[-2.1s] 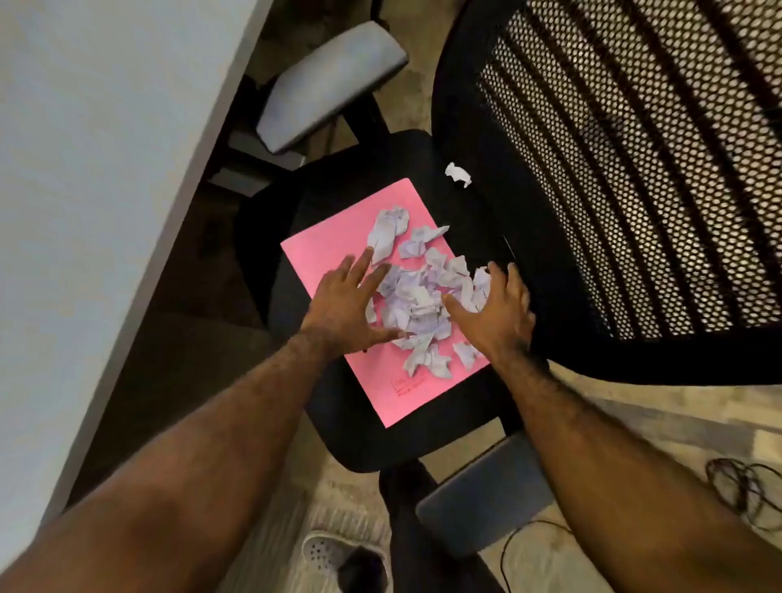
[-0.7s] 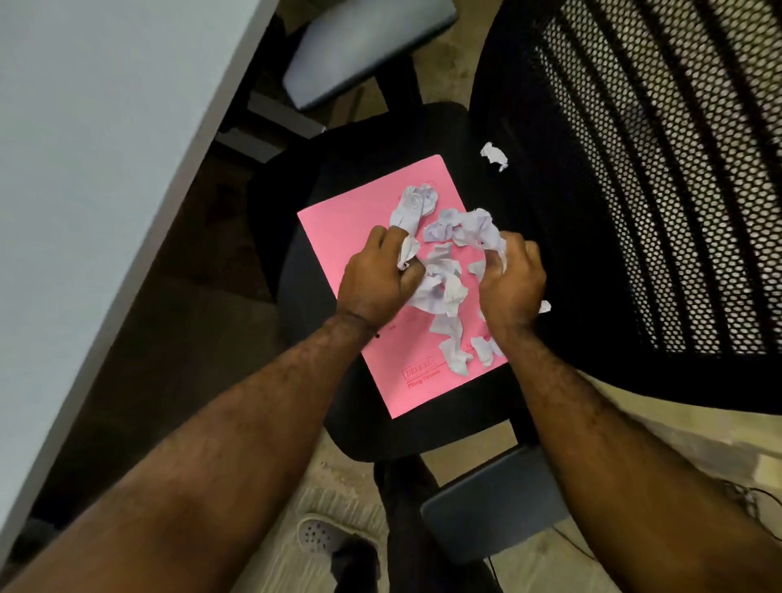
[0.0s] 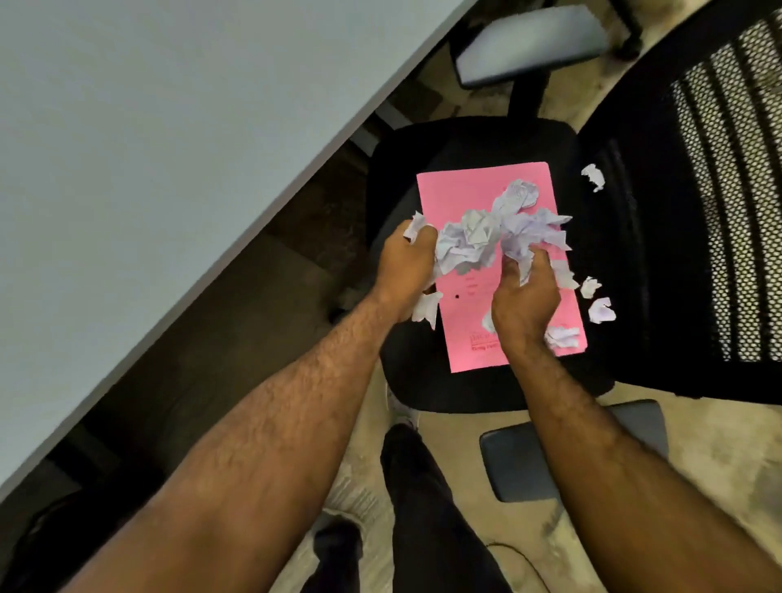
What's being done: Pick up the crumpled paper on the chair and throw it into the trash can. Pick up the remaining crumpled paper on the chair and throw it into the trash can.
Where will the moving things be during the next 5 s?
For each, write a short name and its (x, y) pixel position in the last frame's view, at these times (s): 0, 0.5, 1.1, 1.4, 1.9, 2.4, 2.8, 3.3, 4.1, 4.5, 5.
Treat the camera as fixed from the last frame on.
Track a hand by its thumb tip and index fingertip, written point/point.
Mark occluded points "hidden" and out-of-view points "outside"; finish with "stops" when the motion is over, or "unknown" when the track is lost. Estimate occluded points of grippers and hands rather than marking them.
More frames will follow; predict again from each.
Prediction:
large bunch of crumpled white paper: (462, 245) (261, 375) (97, 555) (85, 564) (63, 539) (121, 523) stops
small bunch of crumpled white paper: (522, 230) (276, 353) (67, 537) (27, 580) (33, 556) hidden hidden hidden hidden hidden hidden
left hand: (428, 229)/(438, 237) (190, 411)/(203, 414) outside outside outside outside outside outside (149, 590)/(112, 487) (364, 425)/(329, 347) (486, 332)/(468, 275)
right hand: (509, 254)/(516, 244) (276, 370)/(282, 359) (86, 546)/(84, 530) (47, 579)/(45, 563) (50, 567)/(49, 540) (64, 590)/(57, 560) outside outside (179, 558)/(213, 444) (407, 408)/(449, 338) (543, 326)/(586, 302)

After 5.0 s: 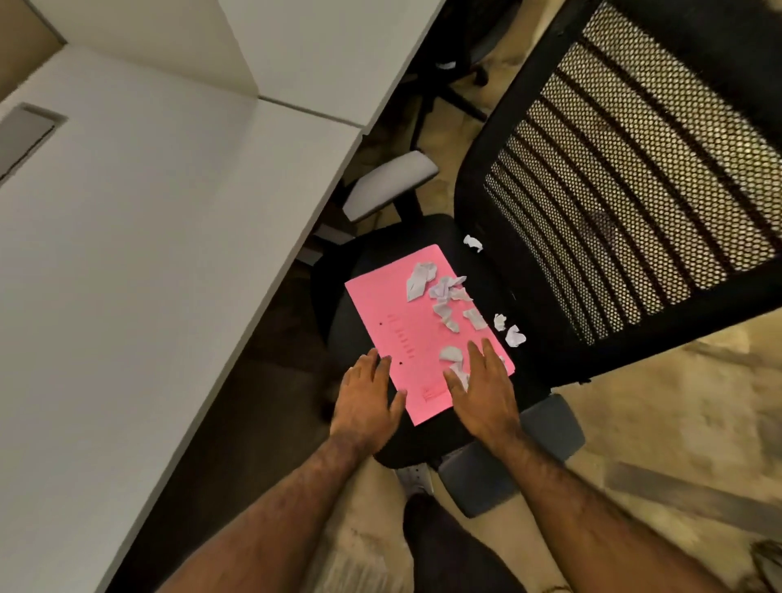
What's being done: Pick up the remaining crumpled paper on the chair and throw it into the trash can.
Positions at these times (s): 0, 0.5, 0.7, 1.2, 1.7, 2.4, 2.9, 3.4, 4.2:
crumpled white paper pieces: (426, 282) (426, 282) (426, 282) (445, 293) (440, 300) (435, 311) (388, 313) (232, 496) outside
small crumpled white paper scraps: (501, 325) (501, 325) (501, 325) (479, 320) (479, 315) (449, 327) (431, 313) (259, 471) outside
left hand: (406, 386)/(385, 350) (420, 310)/(419, 282) (436, 291)/(444, 271) (444, 303)/(440, 289) (432, 310)/(429, 303) (432, 320)/(432, 297) (376, 306)/(379, 311) (216, 503)/(222, 501) outside
right hand: (445, 368)/(474, 340) (452, 325)/(483, 304) (476, 323)/(510, 310) (466, 311)/(488, 300) (472, 311)/(476, 305) (439, 325)/(450, 317) (427, 307)/(429, 312) (257, 471)/(242, 457) outside

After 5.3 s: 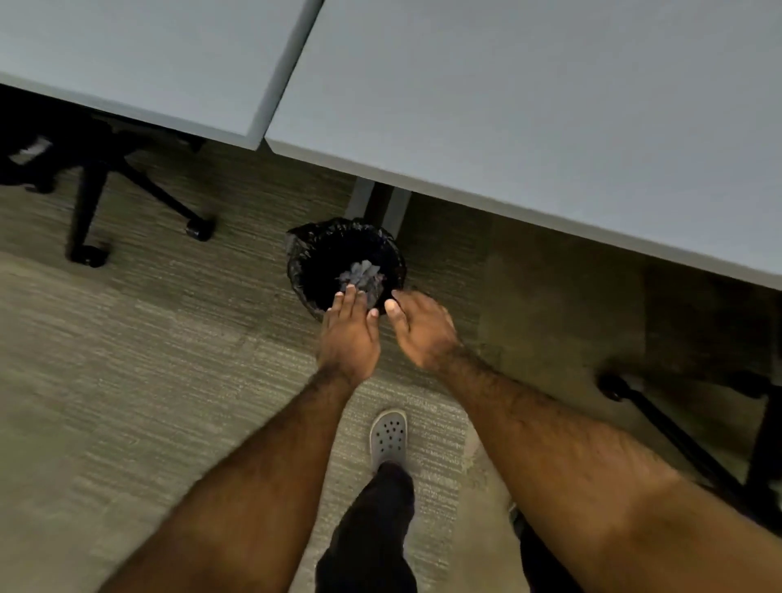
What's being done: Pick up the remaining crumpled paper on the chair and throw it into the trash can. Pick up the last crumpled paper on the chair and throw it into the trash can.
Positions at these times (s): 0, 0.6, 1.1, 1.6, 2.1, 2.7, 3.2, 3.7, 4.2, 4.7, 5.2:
twisted white paper scraps: outside outside outside outside outside outside outside outside outside (463, 346) (346, 279)
crumpled white paper scrap: outside outside outside outside outside outside outside outside outside (524, 347) (368, 271)
small crumpled white paper piece: outside outside outside outside outside outside outside outside outside (521, 344) (365, 269)
left hand: (372, 311)/(359, 293) (662, 397)/(632, 350) outside outside outside outside outside outside outside (490, 329)/(468, 347) (350, 270)/(336, 269)
right hand: (389, 304)/(393, 296) (713, 419)/(674, 380) outside outside outside outside outside outside outside (491, 335)/(513, 344) (344, 260)/(361, 267)

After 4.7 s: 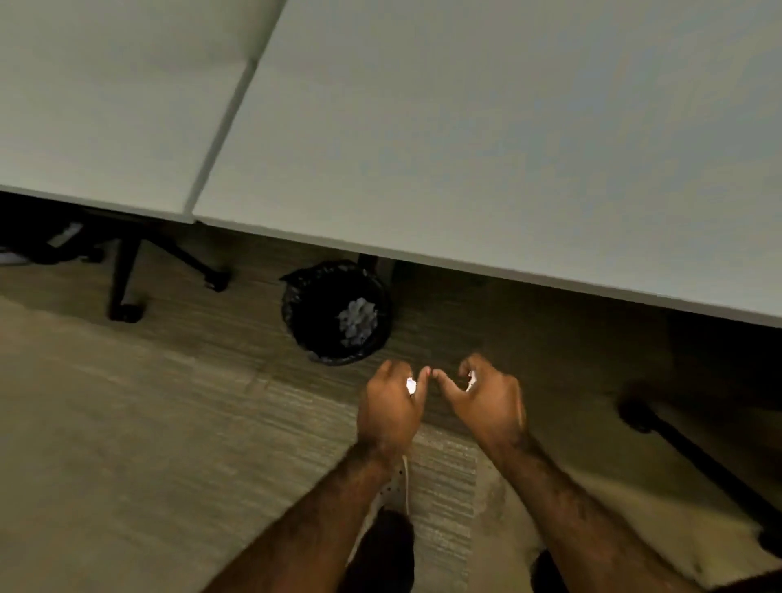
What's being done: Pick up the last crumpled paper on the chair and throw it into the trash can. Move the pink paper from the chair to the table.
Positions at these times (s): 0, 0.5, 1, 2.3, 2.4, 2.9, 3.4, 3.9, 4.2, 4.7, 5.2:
twisted white paper scraps: (412, 385) (326, 320) hidden hidden hidden hidden hidden hidden hidden hidden hidden
crumpled white paper scrap: (474, 384) (340, 312) hidden hidden hidden hidden hidden hidden hidden hidden hidden
small crumpled white paper piece: (470, 380) (338, 310) hidden hidden hidden hidden hidden hidden hidden hidden hidden
left hand: (428, 368)/(413, 387) (323, 312)/(313, 312) (326, 333)/(311, 315) (482, 471)/(456, 360) (571, 501)/(543, 375) outside outside outside outside outside outside
right hand: (434, 373)/(460, 382) (315, 303)/(336, 308) (327, 321)/(339, 308) (490, 488)/(517, 386) (589, 511)/(597, 397) outside outside outside outside outside outside

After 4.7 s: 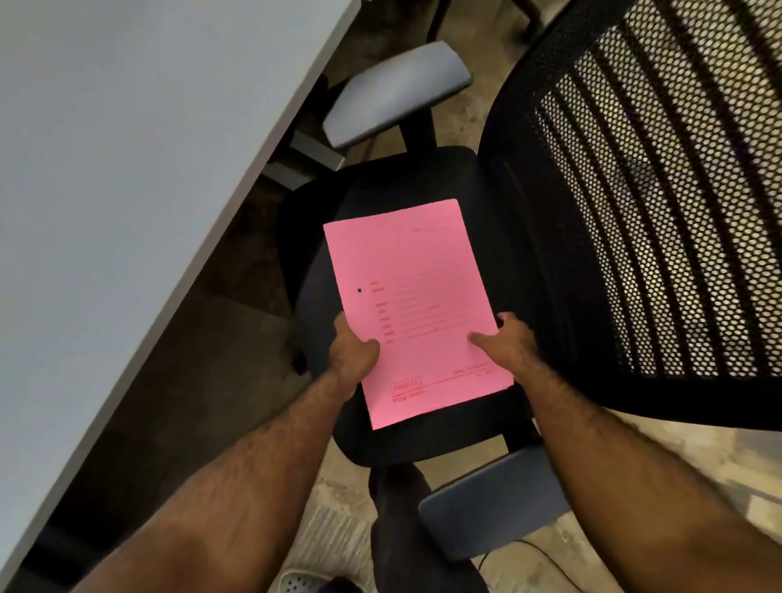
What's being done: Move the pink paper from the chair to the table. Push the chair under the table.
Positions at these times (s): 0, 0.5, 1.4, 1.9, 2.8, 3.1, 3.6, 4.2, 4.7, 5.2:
pink paper folder: (417, 311) (411, 336) outside outside outside outside outside stops
left hand: (376, 340)/(371, 314) (344, 353)/(346, 320) outside outside outside outside outside outside unknown
right hand: (470, 336)/(495, 323) (484, 363)/(498, 354) outside outside outside outside outside outside unknown

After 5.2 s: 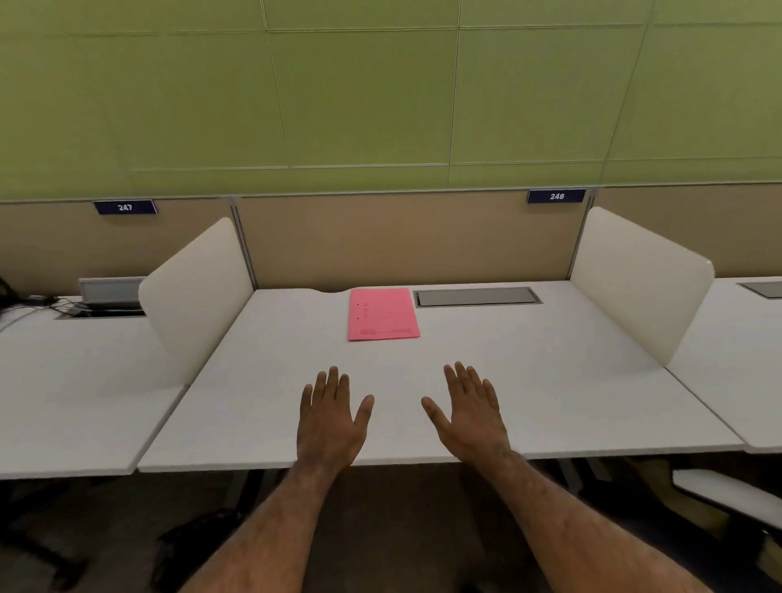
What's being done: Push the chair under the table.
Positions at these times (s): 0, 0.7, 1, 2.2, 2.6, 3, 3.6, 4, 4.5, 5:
black mesh-back office chair: (696, 538) (696, 538) (696, 538) outside outside outside hidden hidden outside outside
left hand: (371, 396)/(342, 371) (460, 560)/(393, 479) outside/(478, 586) outside outside unknown
right hand: (428, 400)/(448, 363) (499, 555)/(507, 469) outside/(640, 558) outside outside outside unknown

